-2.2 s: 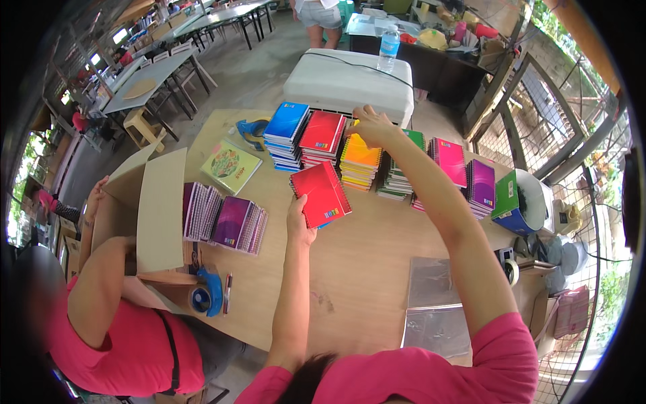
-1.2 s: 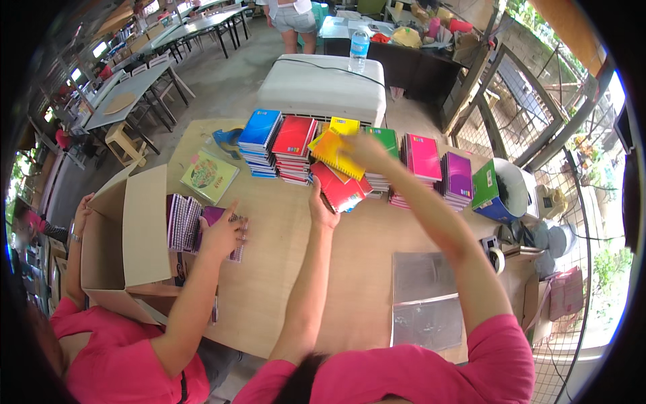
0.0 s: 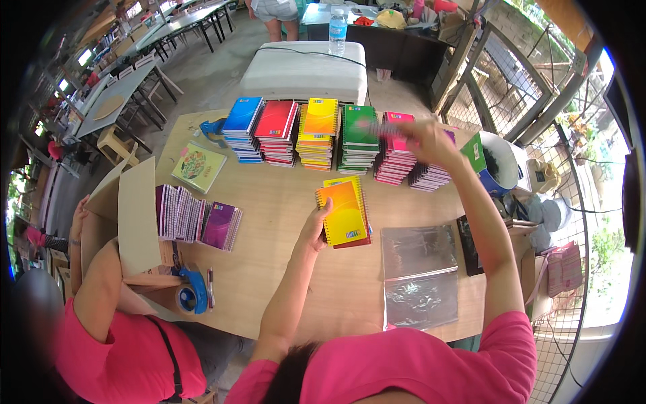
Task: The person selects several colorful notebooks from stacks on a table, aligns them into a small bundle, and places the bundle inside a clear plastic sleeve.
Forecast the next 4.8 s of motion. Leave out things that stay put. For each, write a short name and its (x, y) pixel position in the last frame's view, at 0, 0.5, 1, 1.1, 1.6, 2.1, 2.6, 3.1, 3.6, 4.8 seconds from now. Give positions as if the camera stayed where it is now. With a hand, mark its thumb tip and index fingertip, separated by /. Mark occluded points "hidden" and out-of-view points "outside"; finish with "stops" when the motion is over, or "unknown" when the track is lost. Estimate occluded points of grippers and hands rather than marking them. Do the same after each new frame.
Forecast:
bundle of colorful spiral notebooks: (344, 212) (355, 210) (354, 215) (367, 222) (382, 232) (435, 298) (456, 283) (442, 281) stops
left hand: (328, 197)/(342, 194) (348, 211)/(351, 201) (347, 217)/(354, 212) (356, 223)/(361, 217) (379, 229)/(375, 216) (429, 312)/(429, 283) (452, 309)/(439, 259) (439, 307)/(421, 257) (434, 307)/(421, 264) (394, 300)/(382, 257)
right hand: (410, 143)/(392, 127) (371, 143)/(364, 129) (390, 226)/(375, 213) (423, 170)/(428, 162) (446, 180)/(447, 164) (478, 265)/(472, 242) (448, 304)/(461, 259) (441, 305)/(455, 257) (437, 307)/(448, 264) (435, 289)/(436, 260)

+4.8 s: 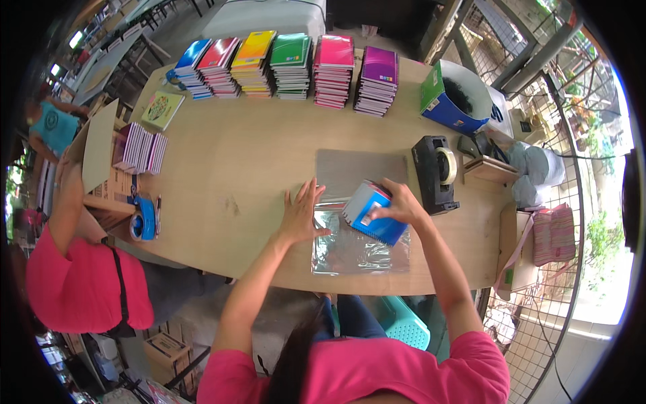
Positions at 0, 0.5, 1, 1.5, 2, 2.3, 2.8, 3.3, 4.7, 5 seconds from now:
bundle of colorful spiral notebooks: (376, 213) (364, 201) (365, 200) (365, 200) (365, 200) (365, 200) (362, 198) (359, 202) (358, 208) (360, 209)
left hand: (331, 233)/(312, 179) (325, 231)/(319, 173) (332, 234)/(325, 191) (344, 237)/(342, 237) (344, 224)/(338, 224) (346, 238)/(348, 228) (376, 239)/(383, 214) (374, 246)/(382, 216) (373, 247)/(367, 214) (374, 244)/(376, 212)
right hand: (369, 218)/(378, 187) (350, 205)/(361, 184) (359, 183)/(372, 160) (373, 259)/(378, 245) (354, 279)/(354, 255) (374, 243)/(378, 225) (406, 192)/(407, 192) (352, 163)/(363, 188) (376, 163)/(371, 161) (373, 178)/(366, 174)

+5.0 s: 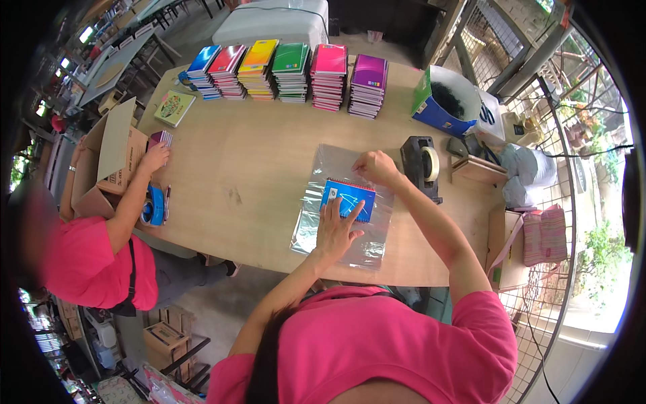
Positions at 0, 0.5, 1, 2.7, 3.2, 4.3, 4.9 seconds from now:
bundle of colorful spiral notebooks: (348, 201) (346, 199) (346, 198) (349, 201) (346, 199) (348, 199) (356, 216)
clear plastic sleeve: (347, 201) (346, 203) (345, 202) (349, 203) (347, 200) (347, 199) (357, 217)
left hand: (360, 234)/(361, 203) (362, 238)/(359, 204) (366, 233)/(353, 193) (335, 214)/(341, 204) (334, 214)/(339, 202) (309, 213)/(290, 193) (357, 243)/(336, 205)
right hand: (361, 174)/(355, 169) (351, 199)/(349, 196) (347, 203)/(347, 202) (393, 208)/(405, 201) (436, 195)/(436, 200) (357, 220)/(370, 176) (351, 238)/(364, 205)

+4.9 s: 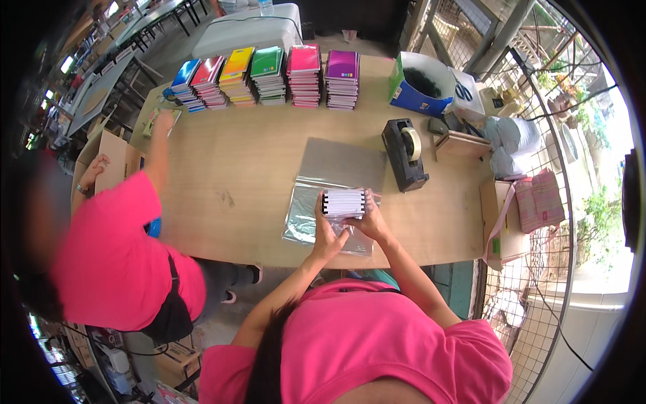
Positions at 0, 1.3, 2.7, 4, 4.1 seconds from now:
left hand: (348, 228)/(322, 194) (315, 225)/(346, 213) (348, 214)/(340, 211) stops
right hand: (342, 226)/(350, 191) (342, 206)/(351, 158) (352, 191)/(365, 154) (419, 187)/(417, 191) (414, 191)/(409, 195)

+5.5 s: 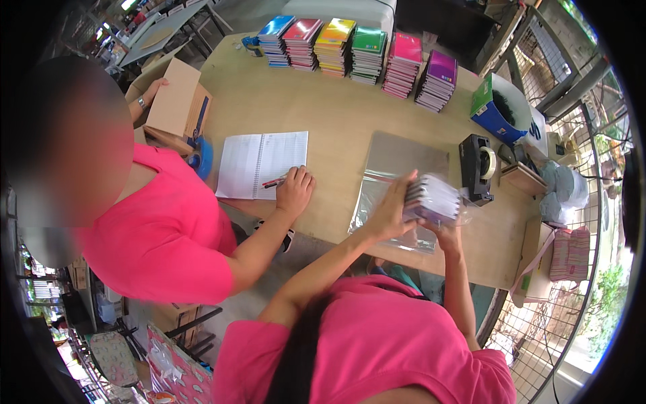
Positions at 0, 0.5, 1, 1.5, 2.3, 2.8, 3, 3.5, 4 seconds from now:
bundle of colorful spiral notebooks: (434, 201) (421, 196) (414, 197) (418, 200) (418, 198) (416, 203) stops
clear plastic sleeve: (434, 201) (421, 198) (414, 197) (418, 200) (418, 198) (416, 203) stops
left hand: (418, 222)/(413, 171) (396, 200)/(433, 188) (411, 221)/(409, 183) (398, 233)/(411, 213) (386, 234)/(426, 216) (410, 227)/(423, 211) (410, 225)/(410, 204) (412, 213)/(407, 204) (412, 207)/(413, 195)
right hand: (418, 223)/(427, 199) (445, 209)/(450, 184) (407, 224)/(416, 187) (440, 202)/(447, 200) (431, 204)/(433, 202) (416, 211)/(414, 181) (415, 210)/(424, 169) (427, 187)/(426, 178) (419, 216)/(416, 209)

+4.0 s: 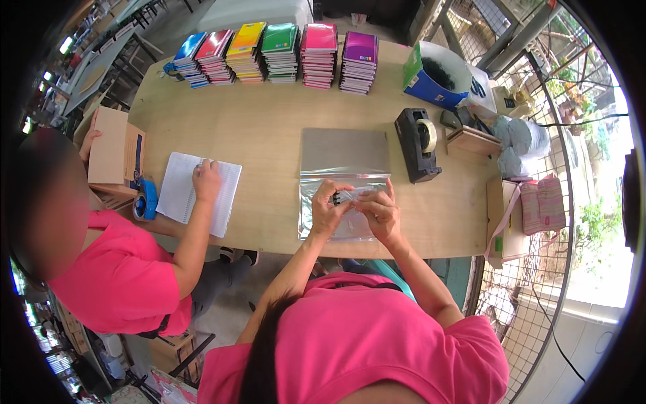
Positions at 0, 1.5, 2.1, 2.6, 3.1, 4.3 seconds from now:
bundle of colorful spiral notebooks: (355, 199) (358, 200) (354, 200) (280, 170) (179, 142) (179, 142)
clear plastic sleeve: (355, 199) (358, 200) (354, 200) (280, 170) (179, 142) (179, 142)
blue and red spiral notebooks: hidden hidden hidden (183, 50) (183, 50) (179, 87)
left hand: (352, 201)/(350, 189) (353, 203)/(352, 202) (354, 217)/(346, 185) (264, 218)/(236, 194) (209, 170)/(197, 160) (172, 83)/(173, 80)
right hand: (361, 209)/(354, 203) (373, 196)/(400, 177) (376, 210)/(405, 197) (288, 165)/(290, 147) (209, 156)/(216, 148) (232, 61)/(238, 49)

